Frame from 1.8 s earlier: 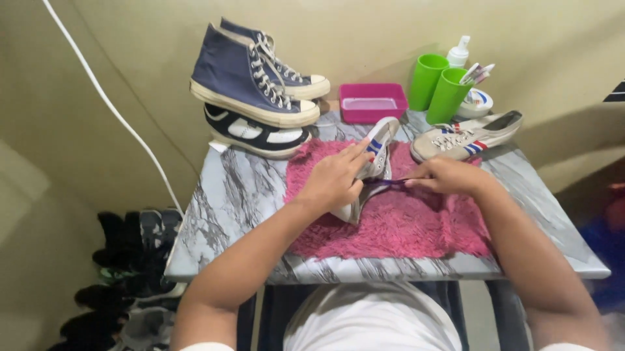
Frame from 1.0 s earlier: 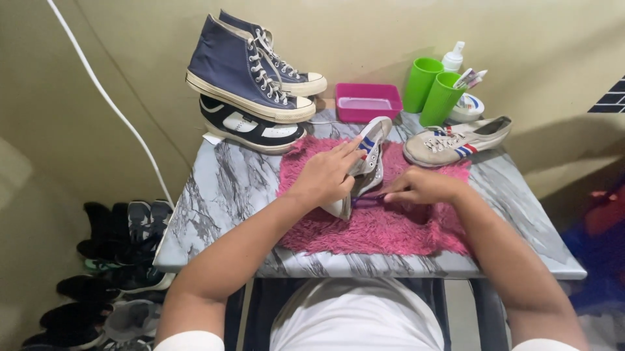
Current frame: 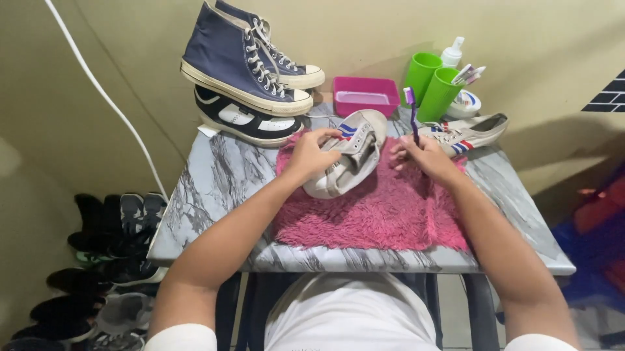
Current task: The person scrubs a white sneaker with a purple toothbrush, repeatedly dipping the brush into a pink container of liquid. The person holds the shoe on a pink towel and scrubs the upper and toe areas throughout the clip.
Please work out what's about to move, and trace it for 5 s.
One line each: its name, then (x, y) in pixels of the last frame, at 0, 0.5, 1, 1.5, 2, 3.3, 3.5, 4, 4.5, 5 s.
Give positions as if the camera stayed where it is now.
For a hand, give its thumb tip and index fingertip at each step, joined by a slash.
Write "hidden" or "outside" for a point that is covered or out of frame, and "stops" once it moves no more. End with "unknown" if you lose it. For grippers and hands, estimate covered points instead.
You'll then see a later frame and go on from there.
white sneaker with red and blue stripes: (350, 154) (357, 166) (365, 189) (383, 158) (373, 168) (369, 181) (369, 179) (366, 174) (364, 176) (359, 172)
purple toothbrush: (414, 123) (428, 118) (395, 133) (415, 119) (402, 123) (386, 97) (385, 90) (390, 87) (389, 89) (390, 92)
left hand: (337, 158)/(342, 136) (325, 166)/(346, 147) (335, 165)/(353, 151) (362, 178)/(379, 149) (362, 167)/(369, 161) (354, 182)/(363, 174) (350, 184)/(362, 172) (350, 178)/(357, 167) (348, 186)/(360, 161) (343, 178)/(356, 155)
right hand: (401, 138)/(401, 150) (411, 124)/(403, 134) (386, 175)/(407, 161) (402, 144)/(415, 142) (408, 137)/(403, 152) (395, 93)/(397, 97) (394, 92)/(398, 94) (401, 92)/(400, 92) (392, 95)/(396, 94) (396, 99)/(400, 95)

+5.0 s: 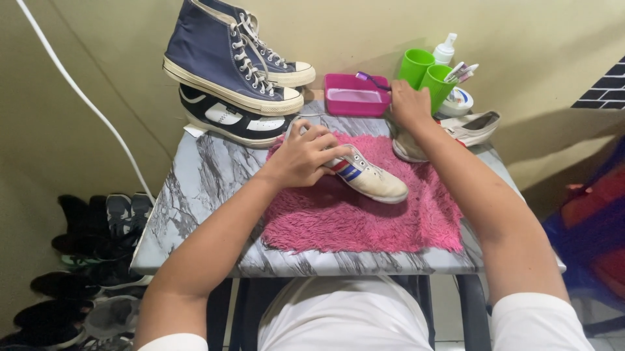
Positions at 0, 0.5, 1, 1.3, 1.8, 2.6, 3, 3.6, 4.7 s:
white sneaker with red and blue stripes: (352, 168) (351, 164) (353, 157) stops
purple toothbrush: (383, 86) (387, 95) (388, 98) (391, 97) (391, 98) (387, 100) (395, 122) (388, 146) (389, 147)
left hand: (335, 174)/(348, 150) (339, 171)/(349, 146) (340, 159)/(359, 145) (345, 159)/(348, 152) (349, 164)/(354, 150) stops
right hand: (388, 93)/(392, 89) (393, 104)/(397, 102) (393, 107)/(398, 104) (395, 105)/(399, 102) (393, 105)/(400, 102) (396, 111)/(394, 106) (406, 124)/(397, 121) (394, 147)/(391, 140) (395, 136)/(405, 142)

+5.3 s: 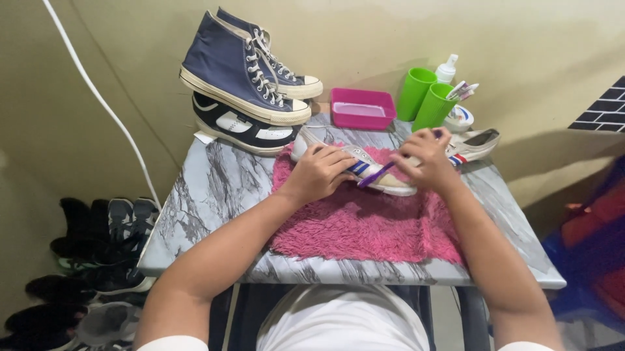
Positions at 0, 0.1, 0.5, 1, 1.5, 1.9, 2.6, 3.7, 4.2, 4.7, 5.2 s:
white sneaker with red and blue stripes: (357, 166) (356, 165) (356, 164) (356, 164) (356, 165) (355, 164) (356, 164) (359, 170) (353, 176) (348, 183) (352, 186)
purple toothbrush: (388, 166) (406, 152) (402, 155) (401, 157) (406, 152) (399, 158) (388, 168) (443, 146) (437, 132) (418, 139) (412, 149)
left hand: (356, 178)/(356, 161) (356, 178)/(356, 161) (356, 177)/(357, 160) (356, 176)/(357, 160) (357, 177)/(357, 160) (356, 176)/(356, 160) (356, 177)/(355, 160) (357, 180)/(331, 175) (352, 172)/(334, 177) (348, 177)/(359, 162) (357, 185)/(365, 173)
right hand: (392, 156)/(402, 157) (412, 144)/(420, 148) (406, 147)/(415, 147) (403, 149)/(412, 150) (410, 144)/(419, 146) (405, 150)/(415, 152) (394, 157)/(404, 160) (413, 167)/(431, 161) (408, 151)/(423, 150) (397, 153)/(410, 152) (422, 139)/(423, 151)

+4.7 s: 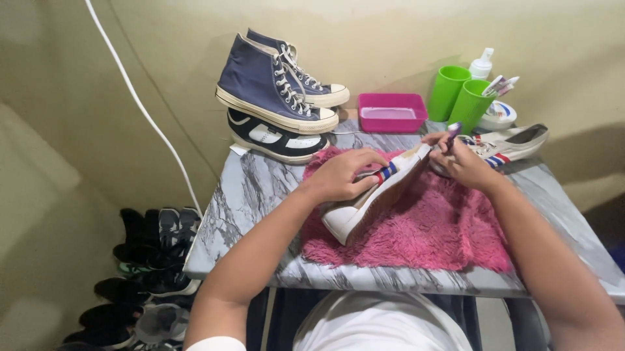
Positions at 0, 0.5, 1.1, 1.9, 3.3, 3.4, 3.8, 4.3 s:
purple toothbrush: (451, 139) (445, 150) (419, 168) (419, 170) (420, 172) (435, 162) (428, 168) (438, 162)
left hand: (377, 182)/(387, 166) (386, 189)/(393, 177) (382, 187)/(385, 176) (382, 187)/(385, 181) stops
right hand: (429, 156)/(443, 154) (455, 139)/(459, 152) (421, 162)/(435, 163) (425, 163)/(440, 162) (425, 164)/(445, 164) (449, 153)/(460, 156) (440, 157)/(452, 155) (448, 154)/(465, 154)

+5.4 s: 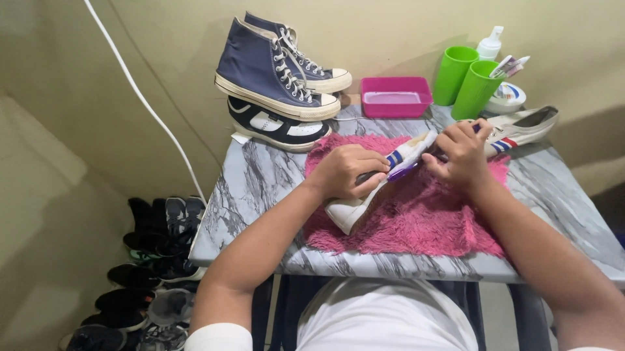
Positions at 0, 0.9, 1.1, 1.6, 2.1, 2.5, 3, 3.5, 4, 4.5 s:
purple toothbrush: (417, 163) (423, 159) (450, 137) (452, 109) (417, 92) (417, 91) (420, 96) (426, 92) (440, 112) (437, 140)
right hand: (421, 155)/(443, 150) (429, 148)/(449, 147) (457, 130)/(475, 138) (461, 108)/(470, 120) (432, 84)/(434, 91) (437, 87)/(436, 91) (434, 106)/(432, 106) (433, 104)/(435, 101) (450, 119)/(450, 113) (448, 133)/(449, 138)

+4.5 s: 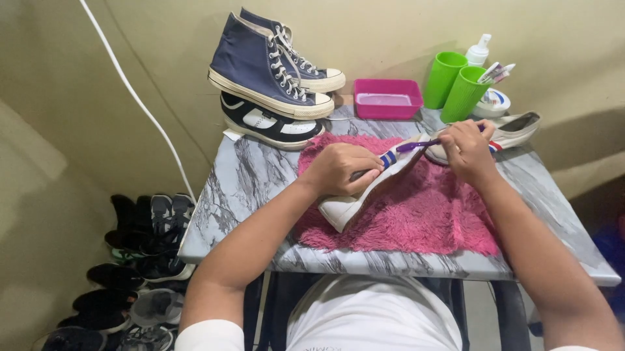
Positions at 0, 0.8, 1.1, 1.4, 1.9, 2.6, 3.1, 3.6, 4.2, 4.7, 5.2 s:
purple toothbrush: (430, 142) (424, 150) (413, 160) (443, 135) (440, 141) (424, 146) (424, 146) (420, 149) (438, 139) (438, 138) (427, 156)
right hand: (440, 136)/(441, 141) (434, 150)/(437, 140) (418, 157)/(423, 149) (451, 141)/(451, 133) (446, 135)/(447, 140) (444, 132)/(451, 152) (443, 133)/(451, 154) (440, 138)/(446, 150) (464, 126)/(467, 149) (448, 132)/(454, 141) (433, 158)/(433, 154)

